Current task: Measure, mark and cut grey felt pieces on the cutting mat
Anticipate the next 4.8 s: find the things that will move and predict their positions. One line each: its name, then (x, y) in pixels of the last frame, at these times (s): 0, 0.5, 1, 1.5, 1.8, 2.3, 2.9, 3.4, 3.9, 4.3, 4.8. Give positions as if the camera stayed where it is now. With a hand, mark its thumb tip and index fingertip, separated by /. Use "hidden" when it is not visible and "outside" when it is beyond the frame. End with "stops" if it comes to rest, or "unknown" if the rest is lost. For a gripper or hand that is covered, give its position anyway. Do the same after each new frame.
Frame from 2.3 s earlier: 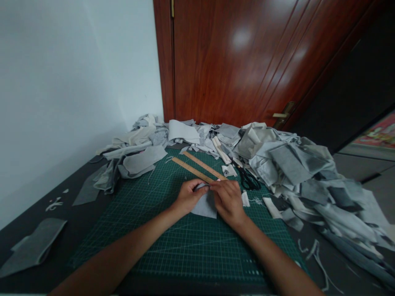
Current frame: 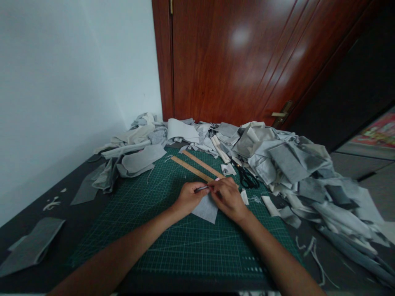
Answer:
light grey felt piece: (206, 207) (206, 209) (203, 199) (204, 199) (204, 201) (206, 207) (203, 199) (205, 203) (207, 199) stops
left hand: (209, 190)/(210, 194) (209, 190)/(211, 195) (206, 183)/(208, 185) (206, 181)/(208, 186) (207, 183)/(209, 188) (210, 190)/(214, 192) (207, 183)/(210, 185) (210, 186)/(212, 190) (209, 184)/(211, 188) (208, 184)/(211, 186) (209, 185)/(212, 191)
right hand: (212, 191)/(212, 195) (214, 187)/(216, 194) (215, 187)/(214, 191) (214, 189)/(213, 192) (212, 189)/(212, 193) (215, 188)/(213, 191) (213, 188)/(212, 190) (213, 188)/(209, 190) (220, 182)/(220, 185) (214, 186)/(213, 188) (220, 184)/(220, 186)

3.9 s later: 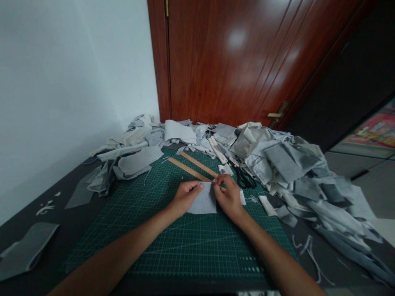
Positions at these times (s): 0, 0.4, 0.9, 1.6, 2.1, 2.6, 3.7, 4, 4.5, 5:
left hand: (205, 185)/(208, 189) (205, 184)/(209, 187) (205, 186)/(209, 192) (206, 185)/(208, 192) (202, 182)/(207, 185) (201, 180)/(205, 184) (207, 190)/(208, 192) (207, 188)/(203, 196) (208, 188)/(209, 190) (208, 189)/(205, 195)
right hand: (217, 183)/(217, 186) (211, 187)/(210, 189) (217, 185)/(217, 186) (211, 188)/(210, 192) (223, 181)/(221, 179) (225, 175)/(221, 171) (210, 189)/(205, 189) (215, 186)/(210, 185) (209, 187)/(205, 185) (217, 180)/(214, 184)

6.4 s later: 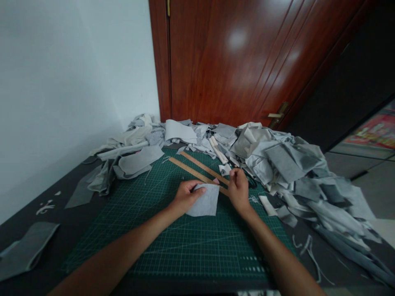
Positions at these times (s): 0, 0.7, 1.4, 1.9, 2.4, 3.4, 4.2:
light grey felt piece: (206, 201) (209, 200) (208, 186) (220, 181) (193, 199) (195, 211) (210, 199)
left hand: (206, 189)/(206, 189) (203, 188)/(196, 192) (196, 177)/(192, 171) (198, 174)/(201, 181) (183, 168)/(208, 180) (184, 173)/(211, 190) (208, 193)/(202, 172)
right hand: (232, 174)/(230, 176) (219, 177)/(219, 181) (225, 171)/(226, 181) (231, 174)/(225, 178) (192, 221)/(185, 216) (195, 204)/(199, 202) (209, 186)/(213, 189)

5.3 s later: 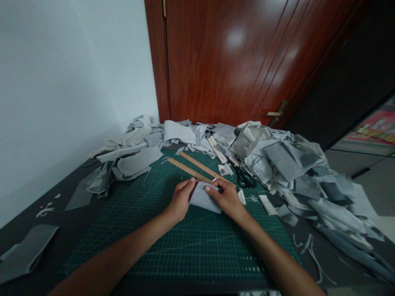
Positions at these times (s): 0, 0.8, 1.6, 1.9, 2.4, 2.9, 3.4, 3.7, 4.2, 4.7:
light grey felt piece: (204, 198) (207, 202) (206, 201) (205, 199) (203, 199) (202, 201) (205, 207) stops
left hand: (196, 178)/(200, 187) (202, 185)/(204, 185) (200, 188)/(204, 188) (200, 187)/(205, 189) (197, 192)/(203, 195) (194, 193)/(196, 199) (192, 191)/(196, 195) (199, 189)/(200, 189) (201, 188)/(204, 190) (201, 188)/(205, 189)
right hand: (206, 187)/(210, 193) (207, 185)/(206, 190) (206, 190)/(200, 190) (208, 191)/(199, 190) (206, 195)/(199, 196) (203, 195)/(197, 198) (205, 191)/(202, 198) (208, 187)/(205, 194) (207, 188)/(201, 189) (208, 188)/(203, 191)

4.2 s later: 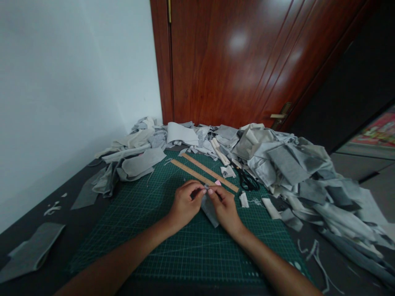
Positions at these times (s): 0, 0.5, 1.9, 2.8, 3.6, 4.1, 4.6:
left hand: (204, 189)/(206, 192) (204, 190)/(208, 191) (207, 190)/(209, 190) (205, 194)/(209, 200) (206, 193)/(208, 195) (203, 195)/(207, 203) (205, 192)/(207, 197)

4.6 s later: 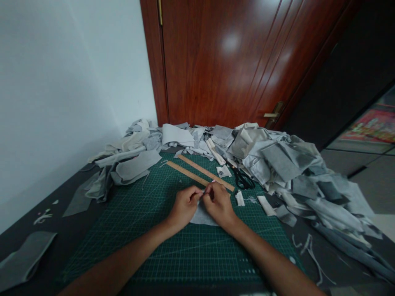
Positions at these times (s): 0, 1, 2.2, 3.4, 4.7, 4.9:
light grey felt piece: (202, 214) (196, 196) (199, 208) (199, 207) (197, 204) (195, 209)
left hand: (201, 193)/(204, 197) (184, 172)/(183, 175) (200, 189)/(203, 196) (202, 191)/(202, 191) (195, 183)/(191, 190) (200, 189)/(195, 195)
right hand: (207, 193)/(206, 194) (211, 195)/(205, 192) (209, 192)/(206, 195) (209, 193)/(207, 196) (208, 187)/(210, 195) (202, 192)/(207, 182)

